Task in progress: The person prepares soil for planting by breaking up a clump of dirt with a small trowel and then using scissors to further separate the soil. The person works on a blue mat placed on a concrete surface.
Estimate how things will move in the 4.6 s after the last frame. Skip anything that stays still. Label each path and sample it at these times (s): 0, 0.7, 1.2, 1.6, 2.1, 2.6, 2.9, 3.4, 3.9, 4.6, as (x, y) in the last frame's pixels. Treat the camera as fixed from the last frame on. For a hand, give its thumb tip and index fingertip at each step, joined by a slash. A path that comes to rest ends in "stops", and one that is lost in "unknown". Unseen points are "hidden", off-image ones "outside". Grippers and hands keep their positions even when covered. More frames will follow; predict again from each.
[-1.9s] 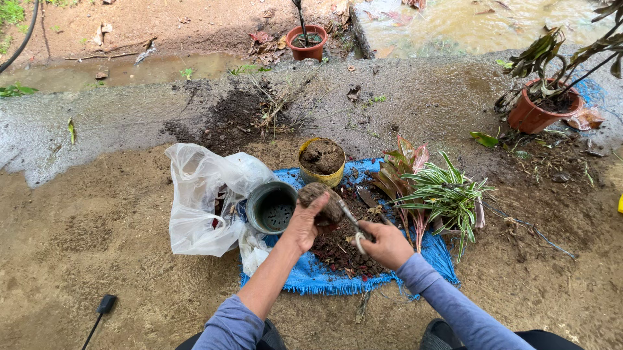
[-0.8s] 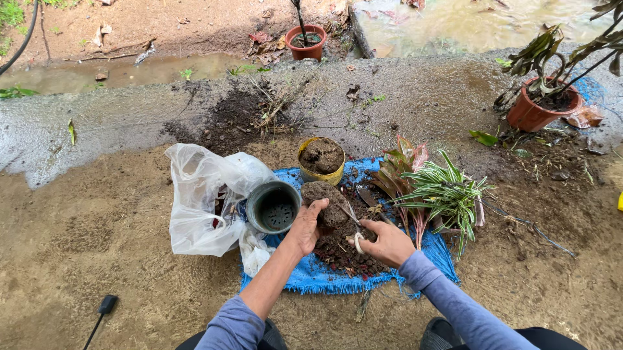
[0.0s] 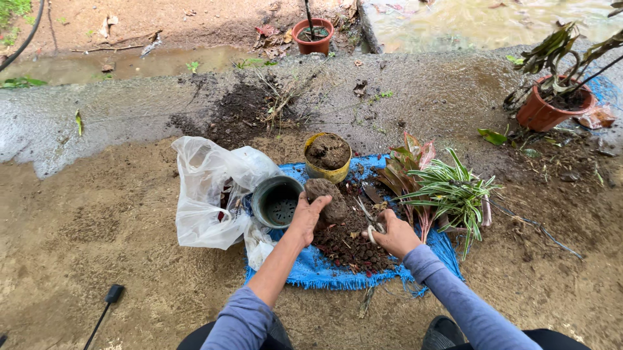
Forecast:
brown clump of soil: (326, 198) (332, 204) (335, 201) (343, 204) (344, 204) stops
white-handled scissors: (371, 222) (348, 251) (349, 246) stops
narrow wooden-handled trowel: (380, 205) (380, 205) (388, 194) (371, 187) (364, 186) (362, 188) (364, 177) (365, 185) (359, 190) (363, 178)
left hand: (329, 198)/(314, 187) (332, 209)/(318, 197) (340, 214)/(325, 194) (350, 218)/(334, 197) (352, 218)/(339, 203) stops
right hand: (365, 235)/(381, 222) (349, 250)/(348, 247) (403, 233)/(409, 223) (375, 226)/(382, 223) (365, 229)/(372, 222) (365, 227)/(370, 230) (366, 221)/(370, 223) stops

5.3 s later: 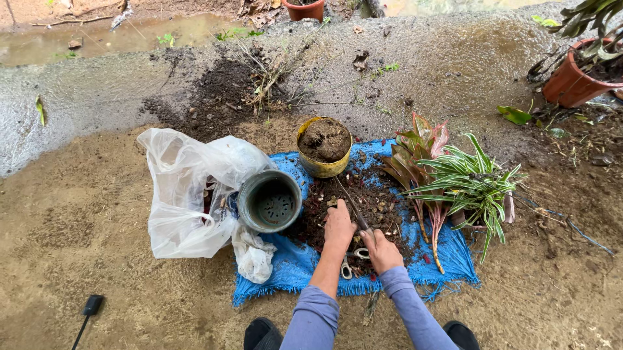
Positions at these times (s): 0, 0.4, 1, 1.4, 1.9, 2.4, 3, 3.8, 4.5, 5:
narrow wooden-handled trowel: (357, 214) (356, 213) (355, 207) (356, 213) (356, 213) (356, 213) (364, 202) (362, 213) (353, 203) (355, 208)

